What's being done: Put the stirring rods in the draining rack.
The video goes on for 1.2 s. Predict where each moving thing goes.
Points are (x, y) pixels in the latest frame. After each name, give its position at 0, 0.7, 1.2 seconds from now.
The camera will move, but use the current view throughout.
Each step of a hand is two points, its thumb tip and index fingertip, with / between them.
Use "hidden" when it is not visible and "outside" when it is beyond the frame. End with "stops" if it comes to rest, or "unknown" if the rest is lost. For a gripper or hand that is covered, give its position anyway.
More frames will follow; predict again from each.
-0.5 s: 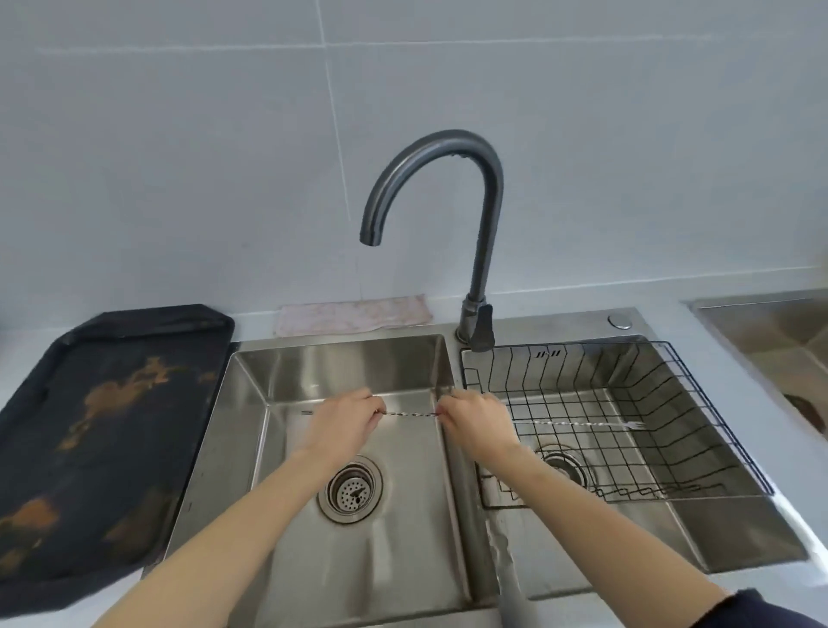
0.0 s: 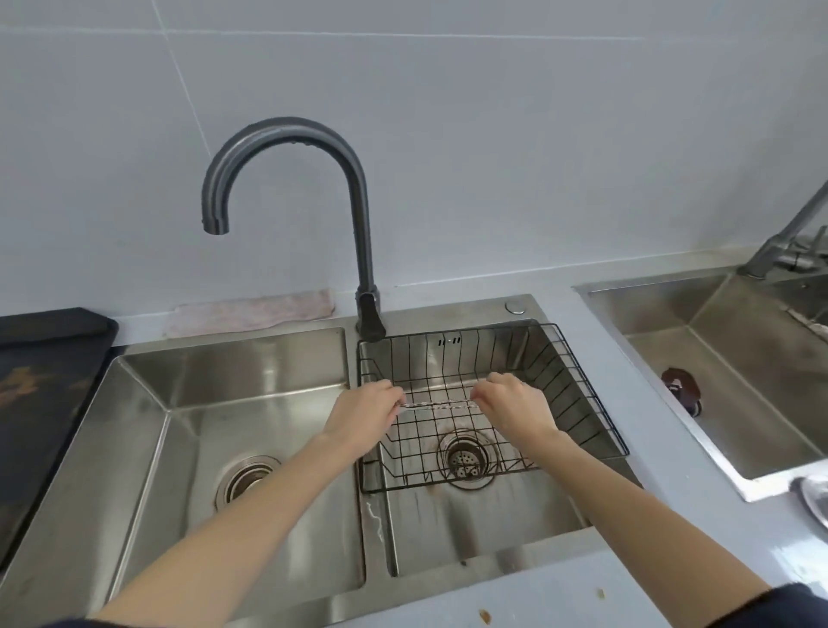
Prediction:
twisted metal stirring rod: (437, 404) (465, 411) (468, 429)
left hand: (404, 397)/(409, 393) (430, 415)/(433, 415) (428, 427)/(433, 426)
right hand: (480, 388)/(476, 389) (500, 404)/(498, 408) (500, 416)/(498, 416)

